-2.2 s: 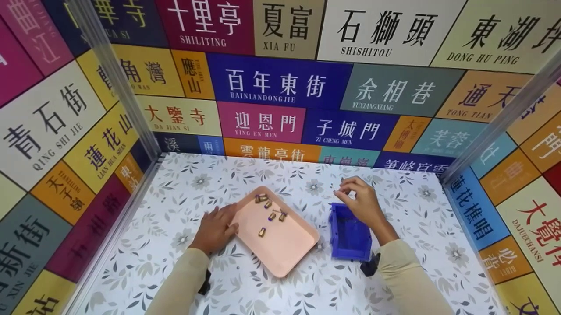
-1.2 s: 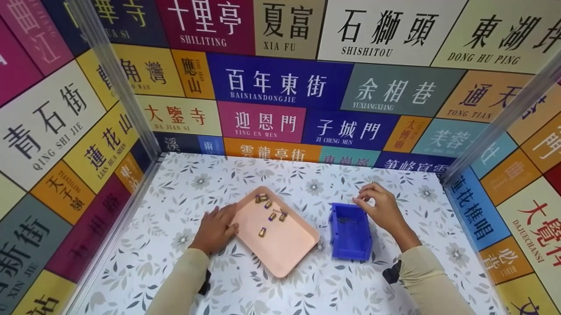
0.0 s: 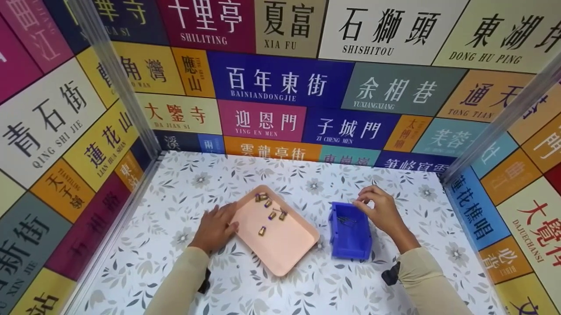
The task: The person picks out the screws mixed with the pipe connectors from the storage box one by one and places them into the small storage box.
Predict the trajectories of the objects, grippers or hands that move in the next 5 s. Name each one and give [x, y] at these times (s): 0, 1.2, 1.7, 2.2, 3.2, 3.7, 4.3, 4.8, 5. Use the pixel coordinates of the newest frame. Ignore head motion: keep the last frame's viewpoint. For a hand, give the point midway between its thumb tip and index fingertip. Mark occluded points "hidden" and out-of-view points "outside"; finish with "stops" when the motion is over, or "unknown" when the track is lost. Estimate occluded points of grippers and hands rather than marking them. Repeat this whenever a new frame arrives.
small metal screw: hidden hidden hidden hidden hidden hidden [264, 199] [274, 191] [283, 188]
right hand: [359, 200] [270, 190] [270, 189] [268, 198] [273, 203] [275, 203] [271, 198] [279, 190] [290, 185]

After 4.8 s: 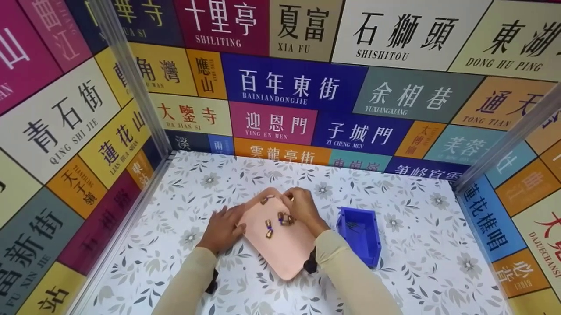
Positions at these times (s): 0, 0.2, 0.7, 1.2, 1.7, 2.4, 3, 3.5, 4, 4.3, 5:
small metal screw: [282, 194] [292, 191] [330, 189] [352, 197] [356, 198] [360, 201] hidden hidden hidden hidden hidden
right hand: [288, 193] [299, 188] [335, 186] [359, 194] [364, 197] [368, 200] [352, 199] [301, 198] [279, 193] [274, 193] [278, 202]

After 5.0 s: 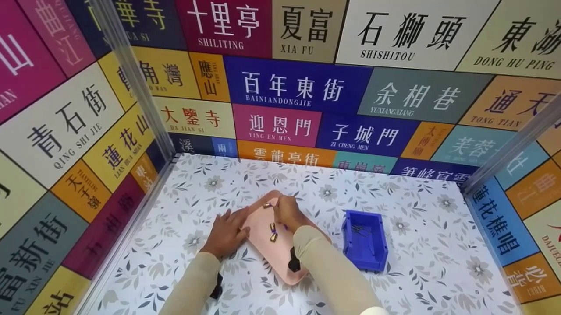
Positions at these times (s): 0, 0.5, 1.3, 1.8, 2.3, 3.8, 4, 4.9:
small metal screw: [273, 206] [272, 206] [291, 198] [336, 197] [363, 207] [370, 214] [370, 215] hidden
right hand: [283, 205] [280, 205] [302, 197] [344, 196] [371, 207] [378, 213] [378, 213] [322, 213]

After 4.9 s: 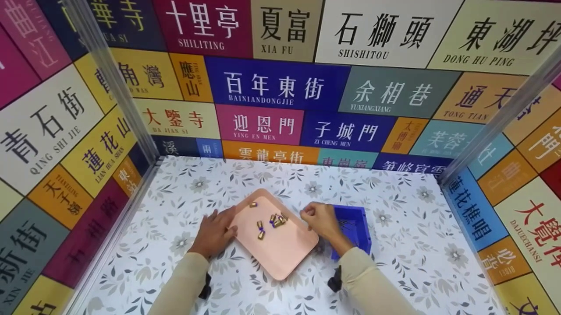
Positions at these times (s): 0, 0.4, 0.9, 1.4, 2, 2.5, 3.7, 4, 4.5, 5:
small metal screw: hidden hidden hidden hidden hidden hidden [310, 201] [341, 199] [359, 209] [358, 213]
right hand: [308, 209] [293, 207] [287, 208] [288, 215] [285, 217] [286, 217] [318, 200] [349, 198] [368, 206] [366, 211]

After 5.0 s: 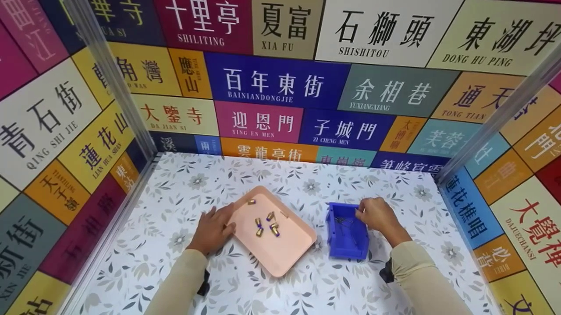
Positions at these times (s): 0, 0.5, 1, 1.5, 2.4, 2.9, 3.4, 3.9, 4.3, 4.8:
small metal screw: [284, 214] [284, 214] [284, 214] [284, 214] hidden hidden hidden [284, 217] [308, 207] [334, 217]
right hand: [364, 208] [363, 210] [362, 210] [332, 203] [287, 210] [288, 212] [286, 215] [293, 209] [316, 201] [341, 209]

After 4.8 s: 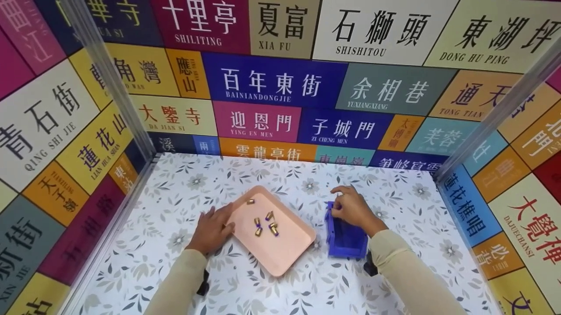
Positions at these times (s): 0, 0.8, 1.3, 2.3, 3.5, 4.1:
small metal screw: hidden hidden hidden hidden [277, 214] [299, 201]
right hand: [340, 207] [346, 210] [337, 206] [281, 209] [286, 208] [307, 198]

